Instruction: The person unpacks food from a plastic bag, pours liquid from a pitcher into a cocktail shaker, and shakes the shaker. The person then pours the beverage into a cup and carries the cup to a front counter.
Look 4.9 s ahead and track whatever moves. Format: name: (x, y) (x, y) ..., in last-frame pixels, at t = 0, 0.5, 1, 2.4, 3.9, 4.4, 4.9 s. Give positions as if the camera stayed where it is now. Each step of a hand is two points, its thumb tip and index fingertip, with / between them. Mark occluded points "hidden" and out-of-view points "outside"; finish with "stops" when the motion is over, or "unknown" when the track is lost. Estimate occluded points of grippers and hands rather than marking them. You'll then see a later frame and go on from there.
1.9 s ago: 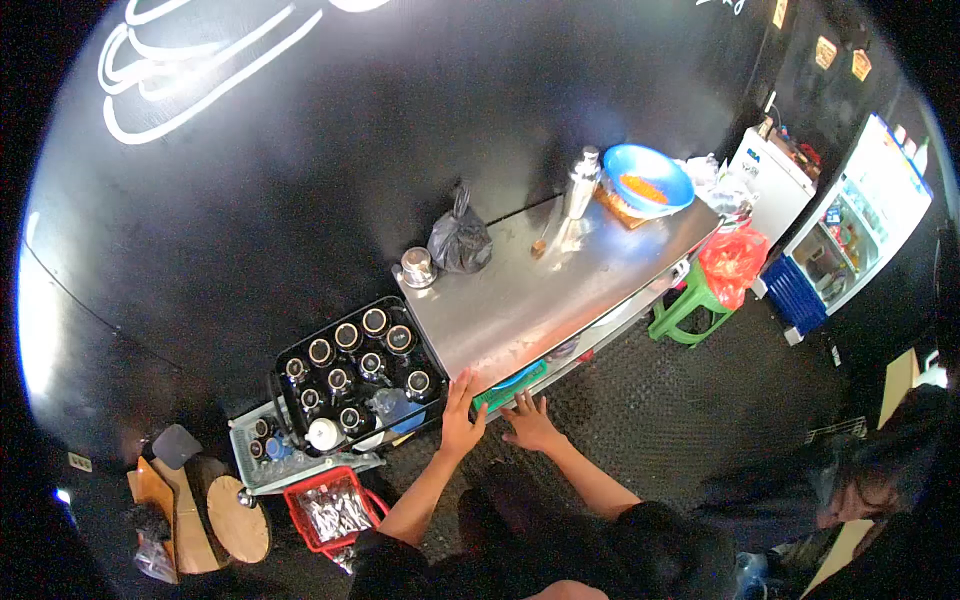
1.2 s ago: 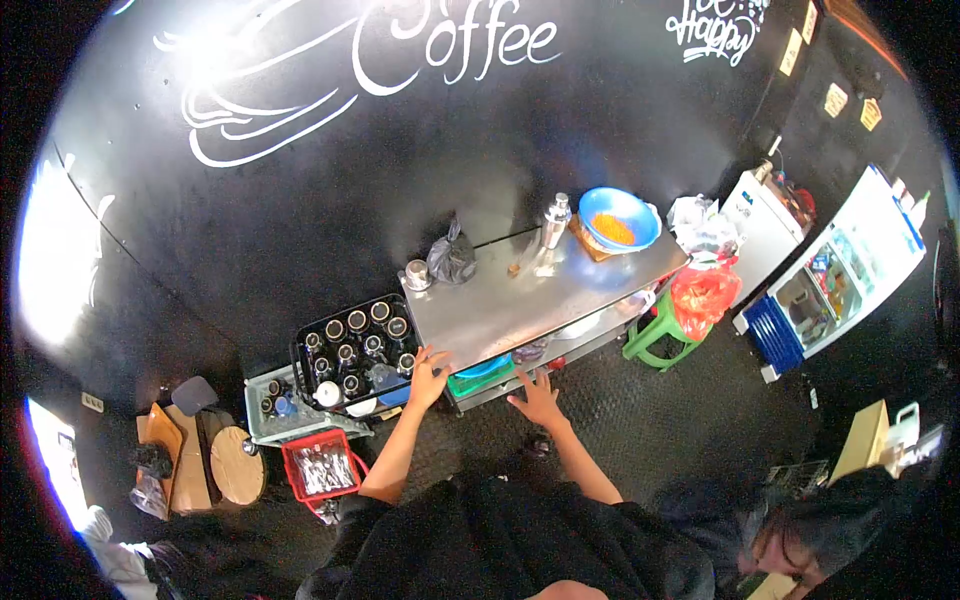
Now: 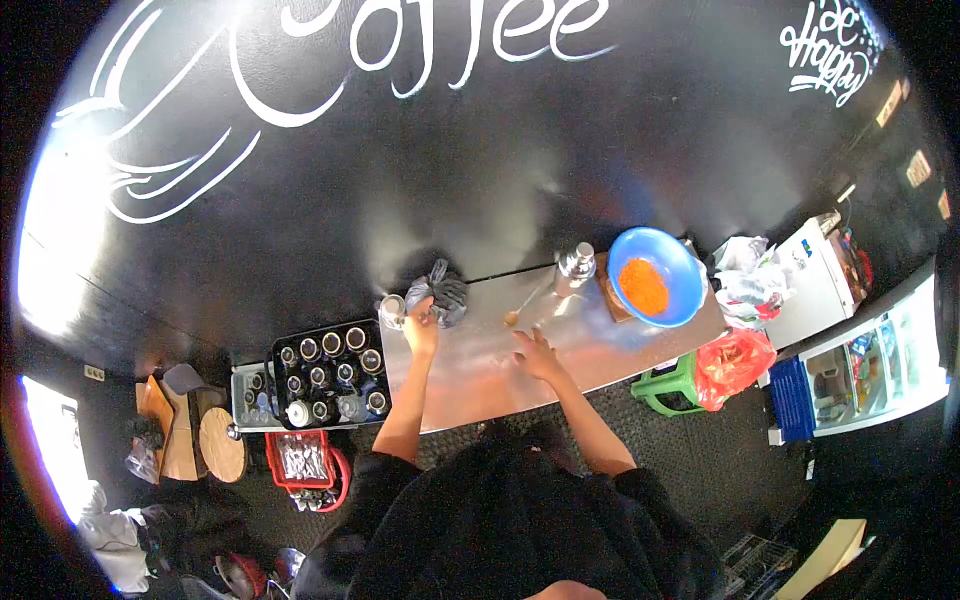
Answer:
black plastic bag: (439, 297) (441, 302) (483, 342) (467, 341) (465, 340) (470, 357) (462, 361)
left hand: (431, 315)/(429, 302) (443, 302)/(442, 292) (471, 333)/(467, 328) (442, 333)/(439, 333) (445, 364)/(451, 362) (446, 366)/(432, 348) (424, 374)/(421, 359)
right hand: (513, 359)/(514, 331) (489, 321)/(484, 300) (488, 322)/(491, 319) (481, 326)/(484, 307) (487, 321)/(482, 320) (495, 353)/(480, 341) (492, 350)/(483, 347)

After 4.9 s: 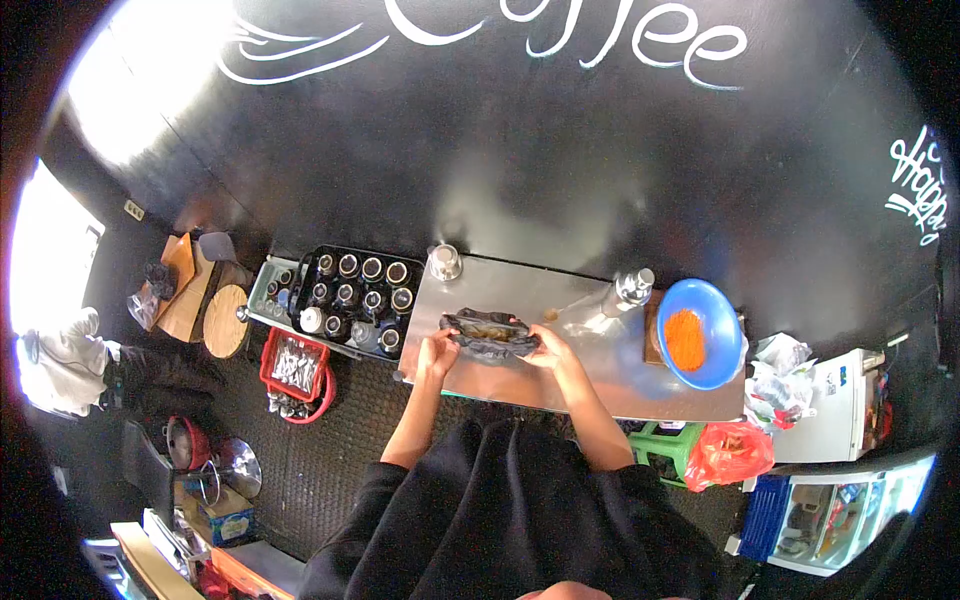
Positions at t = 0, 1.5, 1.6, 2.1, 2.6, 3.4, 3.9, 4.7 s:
black plastic bag: (489, 333) (485, 334) (485, 336) (491, 336) (499, 332) (558, 336) stops
clear bag of beige powder: (490, 331) (489, 329) (489, 331) (492, 330) (495, 326) (527, 343) (531, 338) (540, 324)
left hand: (448, 329)/(451, 314) (456, 319)/(465, 314) (463, 318)/(475, 319) (465, 334)/(455, 342) (449, 341)/(455, 339) (498, 346)/(501, 334) (491, 325)/(488, 318) (476, 312)/(478, 299)
right hand: (521, 333)/(514, 328) (528, 313)/(519, 315) (529, 311)/(518, 313) (523, 335)/(545, 331) (536, 336)/(532, 337) (530, 333)/(531, 326) (535, 330)/(536, 328) (535, 324)/(538, 312)

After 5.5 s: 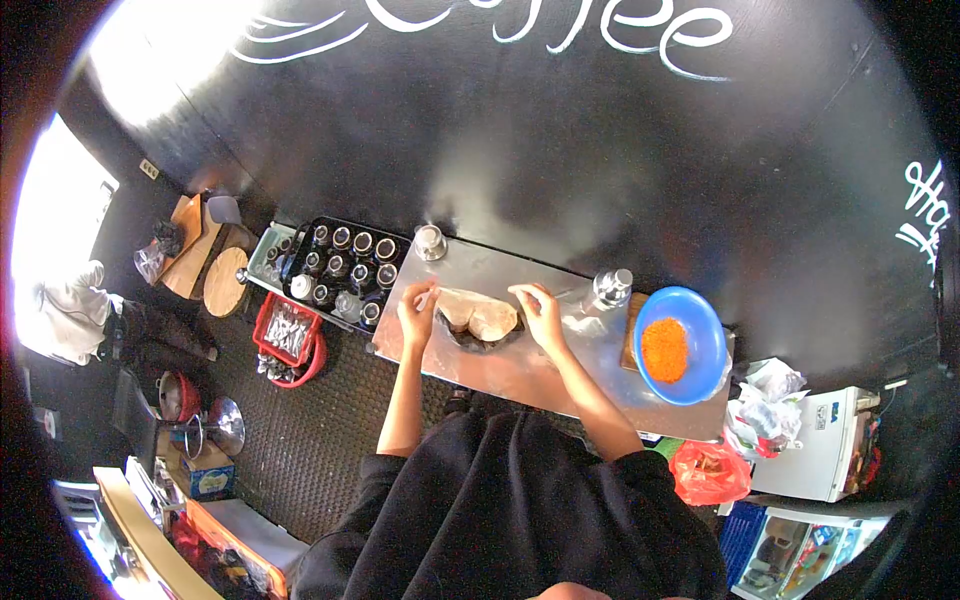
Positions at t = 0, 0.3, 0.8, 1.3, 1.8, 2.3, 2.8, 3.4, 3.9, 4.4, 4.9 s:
metal spoon: (569, 292) (569, 292) (528, 309) (548, 299) (525, 292) (525, 301) (540, 304) (554, 341) stops
steel cocktail shaker body: (602, 297) (602, 297) (602, 297) (602, 297) (602, 297) (602, 297) (602, 297) (602, 297) (605, 297) (592, 335) (594, 364)
domed steel cocktail shaker lid: (615, 283) (615, 283) (615, 283) (615, 283) (615, 283) (615, 283) (615, 283) (615, 283) (617, 285) (630, 313) (645, 316)
left hand: (439, 294)/(433, 282) (432, 326)/(412, 303) (476, 355)/(456, 335) (477, 334)/(464, 327) (511, 314)/(507, 311) (509, 322)/(508, 319) (496, 323)/(493, 326) (513, 372)/(506, 359) (543, 374)/(536, 359) (600, 362)/(573, 307) (588, 396)/(597, 357)
right hand: (514, 302)/(513, 294) (545, 302)/(541, 288) (538, 316)/(538, 316) (543, 315)/(545, 316) (518, 305)/(521, 308) (514, 313)/(518, 318) (530, 314)/(534, 312) (549, 333)/(556, 319) (592, 300)/(631, 280) (602, 333)/(630, 302) (649, 344)/(627, 303)

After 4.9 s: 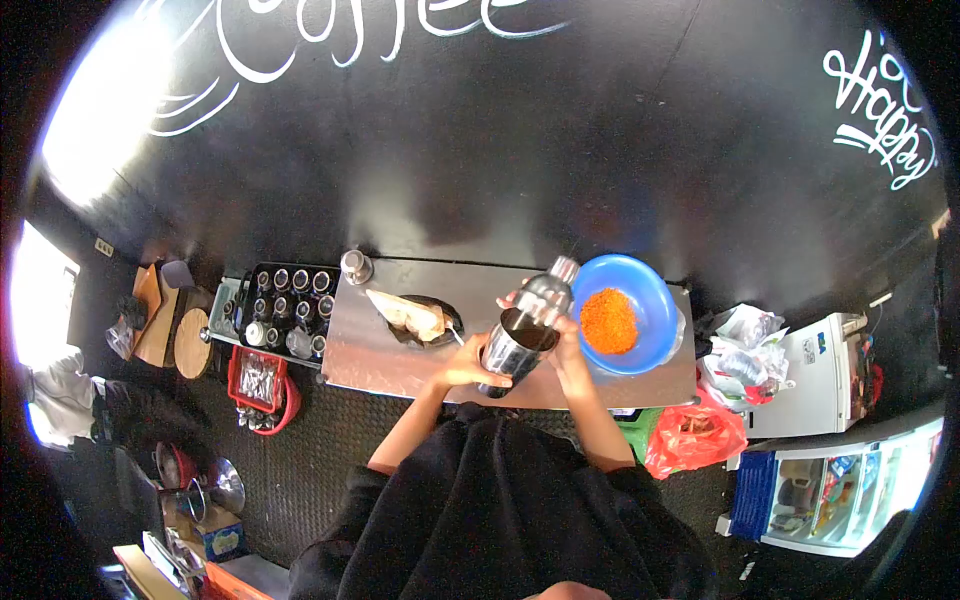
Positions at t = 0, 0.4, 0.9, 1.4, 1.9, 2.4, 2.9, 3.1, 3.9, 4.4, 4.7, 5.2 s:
metal spoon: (456, 336) (456, 336) (456, 336) (456, 336) (455, 340) (455, 343) (449, 345) (453, 343) (426, 340) (424, 341) (421, 332) (422, 320)
steel cocktail shaker body: (514, 351) (508, 335) (492, 326) stops
domed steel cocktail shaker lid: (549, 291) (544, 291) (533, 312) stops
left hand: (511, 384)/(517, 343) (507, 359)/(496, 313) (505, 350)/(471, 315) (453, 360)/(444, 340) (388, 330)/(381, 318) (408, 341)/(388, 317) (410, 313)/(403, 292) (422, 323)/(422, 312) (416, 307)/(414, 302) (426, 311)/(426, 304) stops
right hand: (554, 319)/(527, 282) (536, 298)/(539, 287) (516, 321)/(547, 301) (518, 320)/(544, 294) (446, 343)/(446, 337) (461, 367)/(460, 353) (473, 356)/(469, 347) (481, 349)/(482, 341) (453, 346)/(450, 335) (457, 350)/(453, 337) (454, 343)/(450, 331) (459, 327)/(452, 319)

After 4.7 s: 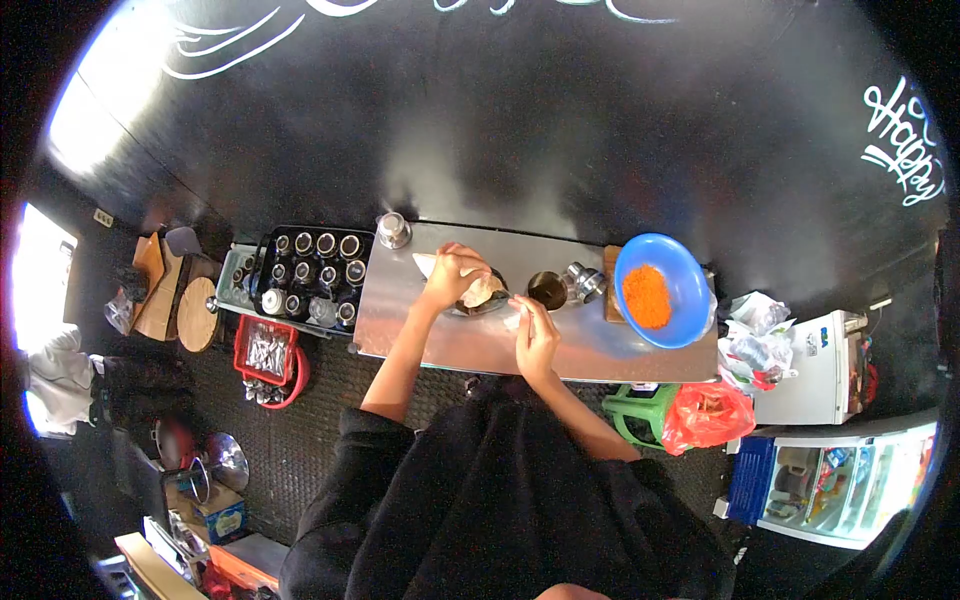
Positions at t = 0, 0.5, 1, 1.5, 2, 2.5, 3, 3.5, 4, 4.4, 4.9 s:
metal spoon: (507, 295) (507, 285) (510, 279) (503, 283) (486, 288) (499, 287) (490, 290) (521, 280) (508, 293) (510, 286) (520, 286)
left hand: (486, 274)/(487, 270) (485, 269)/(486, 265) (484, 267)/(484, 260) (489, 266)/(489, 263) (458, 276)/(465, 266) (467, 276)/(473, 271) (473, 275)/(475, 273) (472, 267)/(472, 265) (471, 267)/(472, 266) (465, 266)/(467, 264) (464, 265)/(464, 260)
right hand: (524, 310)/(521, 297) (530, 293)/(522, 286) (540, 286)/(530, 280) (513, 288)/(509, 281) (492, 289)/(488, 285) (507, 279)/(506, 278) (493, 288)/(491, 284) (544, 269)/(537, 270) (526, 282)/(519, 283) (533, 280)/(525, 282) (543, 286)/(537, 283)

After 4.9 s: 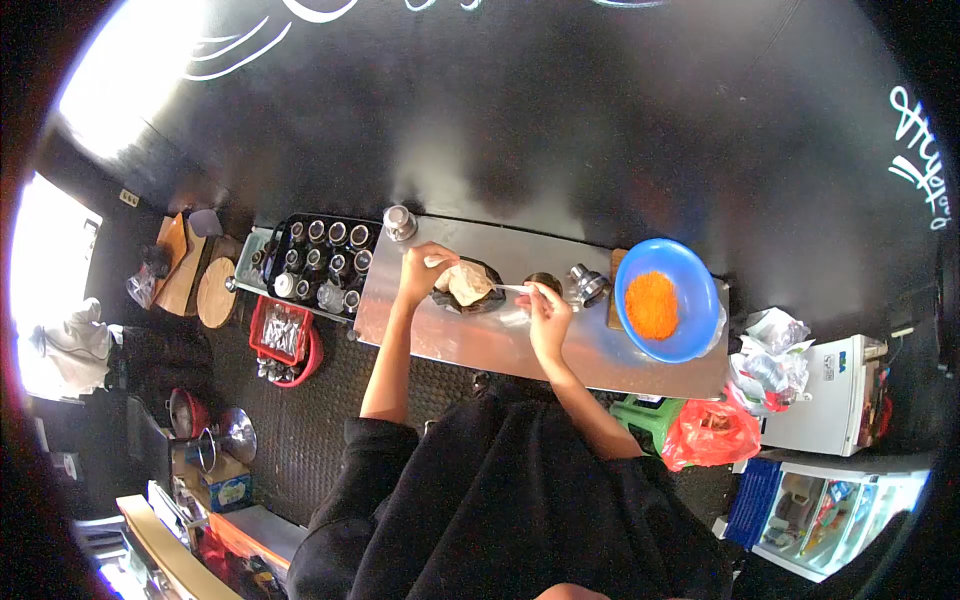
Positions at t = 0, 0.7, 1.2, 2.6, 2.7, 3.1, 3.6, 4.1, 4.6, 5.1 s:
black plastic bag: (470, 288) (470, 288) (470, 288) (470, 288) (470, 288) (470, 288) (470, 288) (470, 288) (461, 282) (474, 269)
clear bag of beige powder: (465, 280) (478, 283) (477, 282) (468, 278) (464, 278) (454, 269) (453, 273) (445, 280) (472, 276) (489, 261)
metal spoon: (509, 286) (528, 293) (543, 288) (561, 297) (559, 296) (553, 299) (555, 286) (487, 295) (484, 309) (496, 297)
left hand: (454, 262)/(454, 257) (473, 267)/(472, 265) (469, 263)/(469, 259) (451, 252)/(452, 250) (447, 251)/(447, 249) (436, 248)/(436, 244) (433, 275)/(418, 250) (421, 290)/(408, 280) (455, 300)/(452, 285) (484, 297)/(480, 265)
right hand: (531, 288)/(527, 285) (557, 297)/(551, 292) (584, 293)/(576, 290) (582, 315)/(578, 303) (585, 312)/(580, 302) (572, 320)/(567, 308) (578, 309)/(582, 297) (492, 305)/(496, 291) (490, 321)/(489, 312) (548, 356)/(548, 352)

